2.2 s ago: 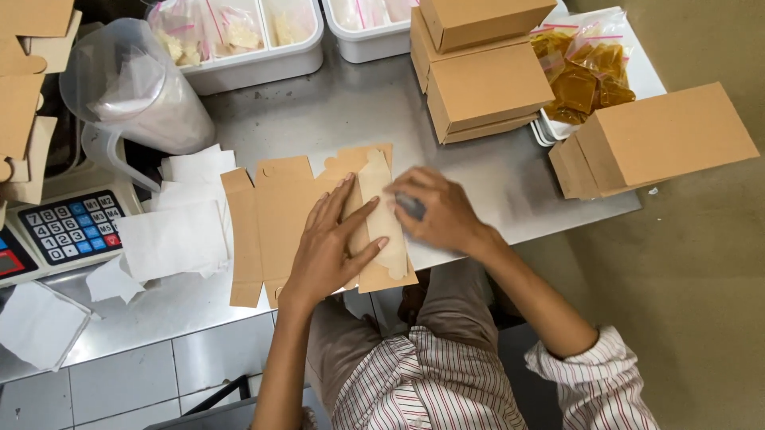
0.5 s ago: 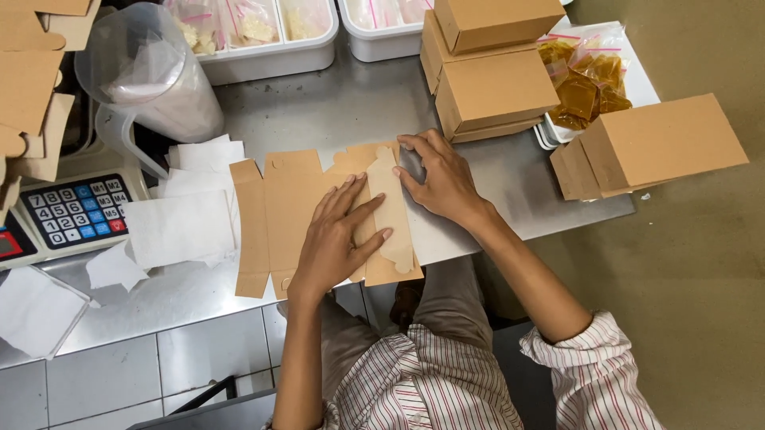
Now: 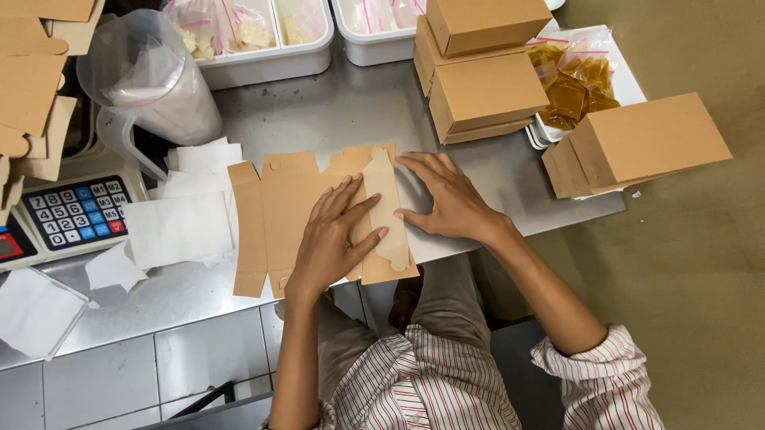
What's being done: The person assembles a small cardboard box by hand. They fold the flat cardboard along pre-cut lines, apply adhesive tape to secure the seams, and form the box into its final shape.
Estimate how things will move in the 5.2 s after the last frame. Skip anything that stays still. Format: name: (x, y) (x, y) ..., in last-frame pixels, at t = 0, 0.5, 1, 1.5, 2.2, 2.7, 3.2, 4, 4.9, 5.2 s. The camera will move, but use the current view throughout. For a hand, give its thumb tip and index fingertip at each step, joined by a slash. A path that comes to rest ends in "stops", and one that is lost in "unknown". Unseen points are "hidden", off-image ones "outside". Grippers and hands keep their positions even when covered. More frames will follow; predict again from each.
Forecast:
brown die-cut cardboard box blank: (317, 217) (321, 221) (326, 201) (333, 206) (334, 196) (343, 200) (371, 175) (344, 167) stops
left hand: (386, 233)/(381, 197) (360, 210)/(354, 160) (313, 216)/(336, 142) (310, 248)/(333, 236) (416, 253)/(371, 208) (437, 283)/(383, 214) (384, 259)/(395, 219) (397, 243)/(356, 204) stops
right hand: (402, 216)/(396, 161) (386, 215)/(392, 166) (450, 183)/(436, 181) (427, 227)/(409, 237) (434, 193)/(433, 159) (428, 183)/(429, 174) (449, 215)/(445, 212) (406, 239)/(396, 202) (409, 246)/(395, 204) (405, 239)/(394, 203)

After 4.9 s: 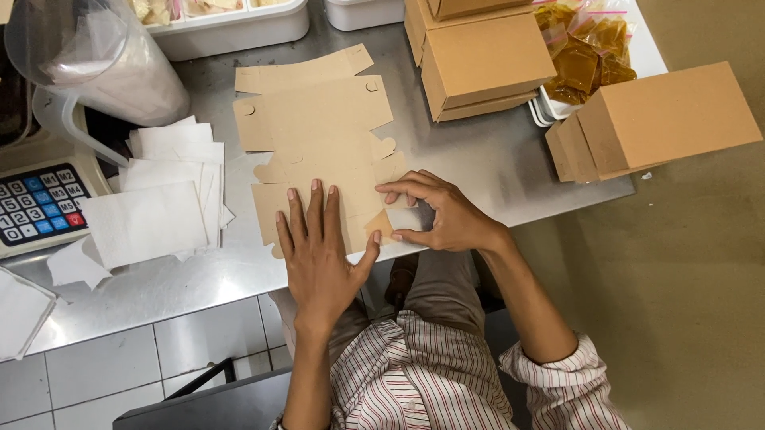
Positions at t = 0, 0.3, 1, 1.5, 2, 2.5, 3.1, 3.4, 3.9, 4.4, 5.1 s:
left hand: (380, 232)/(335, 190) (381, 232)/(335, 191) (309, 266)/(263, 249) (332, 274)/(307, 252) (312, 264)/(316, 248) (308, 246)/(301, 211) (311, 255)/(302, 213) (310, 254)/(302, 215) (315, 249)/(301, 207) (311, 262)/(308, 205) (317, 263)/(312, 242)
right hand: (394, 236)/(378, 191) (389, 229)/(377, 189) (390, 237)/(372, 207) (382, 226)/(361, 201) (374, 231)/(335, 245) (378, 226)/(333, 244) (380, 224)/(332, 243) (380, 226)/(333, 245) (380, 225)/(332, 243) (383, 229)/(341, 202) (413, 209)/(402, 203)

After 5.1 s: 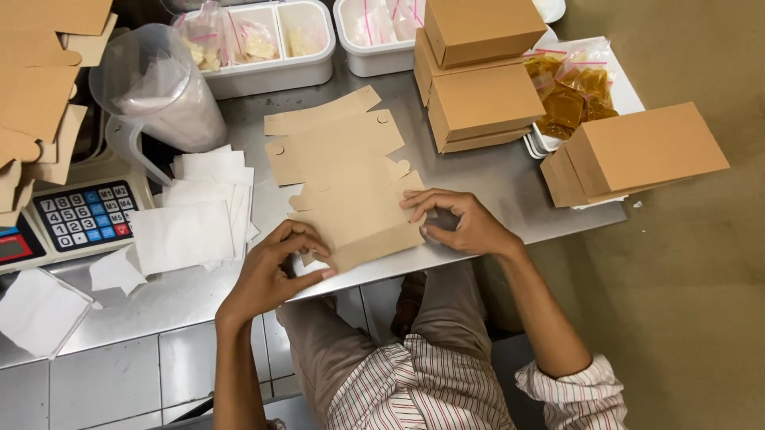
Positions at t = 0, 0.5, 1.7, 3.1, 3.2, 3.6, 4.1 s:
left hand: (333, 276)/(329, 257) (326, 233)/(314, 234) (425, 256)/(395, 217) (425, 256)/(395, 217) (424, 256)/(395, 218) (426, 256)/(395, 219) (348, 245)/(328, 214)
right hand: (422, 229)/(412, 223) (415, 211)/(420, 194) (410, 220)/(404, 180) (406, 215)/(393, 184) (406, 216)/(393, 185) (407, 199)/(395, 181) (395, 200)/(375, 172)

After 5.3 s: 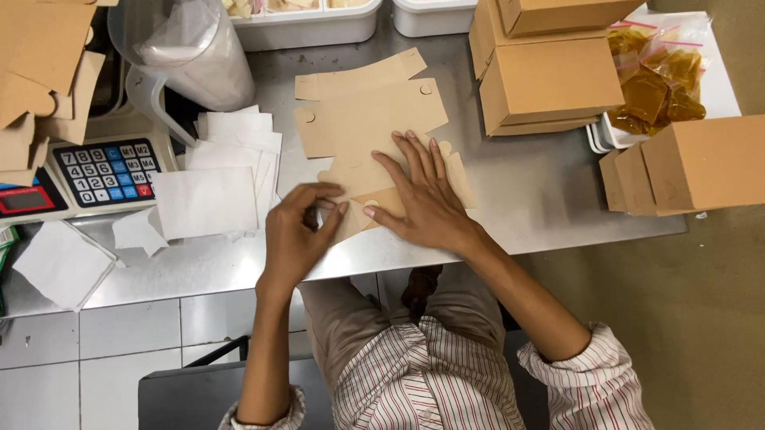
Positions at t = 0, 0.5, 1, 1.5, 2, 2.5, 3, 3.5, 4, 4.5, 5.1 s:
left hand: (347, 206)/(344, 198) (356, 230)/(349, 194) (346, 205)/(330, 198) (354, 228)/(336, 199) (357, 226)/(337, 197) (349, 208)/(335, 195) (362, 231)/(345, 192) (354, 210)/(350, 199) (362, 225)/(352, 197) (359, 226)/(352, 196) (381, 248)/(356, 207)
right hand: (368, 211)/(373, 155) (368, 212)/(374, 156) (367, 212)/(372, 156) (367, 212)/(372, 156) (367, 212)/(372, 156) (367, 213)/(372, 157) (369, 211)/(374, 159) (373, 210)/(375, 161) (372, 209)/(376, 160) (373, 207)/(375, 161) (441, 205)/(441, 172)

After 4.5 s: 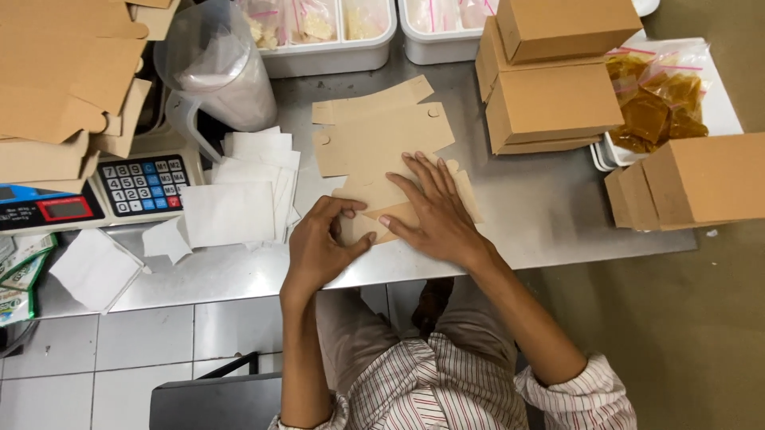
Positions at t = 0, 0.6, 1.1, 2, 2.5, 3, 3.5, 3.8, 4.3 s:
brown die-cut cardboard box blank: (388, 161) (390, 166) (392, 175) (412, 200) (412, 201) (409, 202) (408, 201) stops
left hand: (371, 239)/(364, 210) (391, 260)/(368, 220) (374, 261)/(387, 261) (428, 282)/(439, 263) (437, 254)/(442, 258) (438, 256)/(441, 261) (436, 260)/(441, 267) stops
right hand: (384, 221)/(387, 178) (449, 220)/(450, 188) (468, 217)/(460, 188) (486, 267)/(486, 264) (471, 255)/(478, 258) (457, 265)/(465, 264) (456, 270)/(462, 262) (457, 265)/(459, 266) (454, 266)/(460, 269)

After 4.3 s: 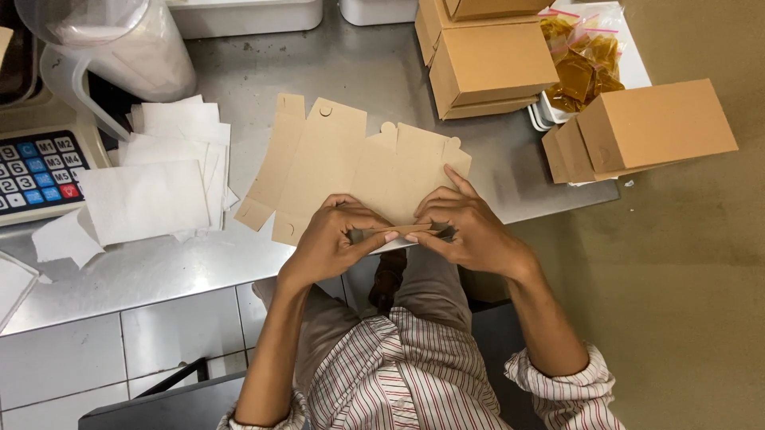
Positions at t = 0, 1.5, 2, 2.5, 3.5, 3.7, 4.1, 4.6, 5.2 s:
brown die-cut cardboard box blank: (356, 174) (336, 169) (339, 169) (354, 182) (360, 185) (348, 189) (326, 184) stops
left hand: (394, 234)/(400, 235) (350, 223)/(345, 219) (360, 229)/(355, 225) (358, 261)/(356, 261) (259, 194)/(267, 192) (192, 208)/(219, 168) (296, 275)/(297, 271) (299, 266)/(293, 272) (296, 260)/(279, 239)

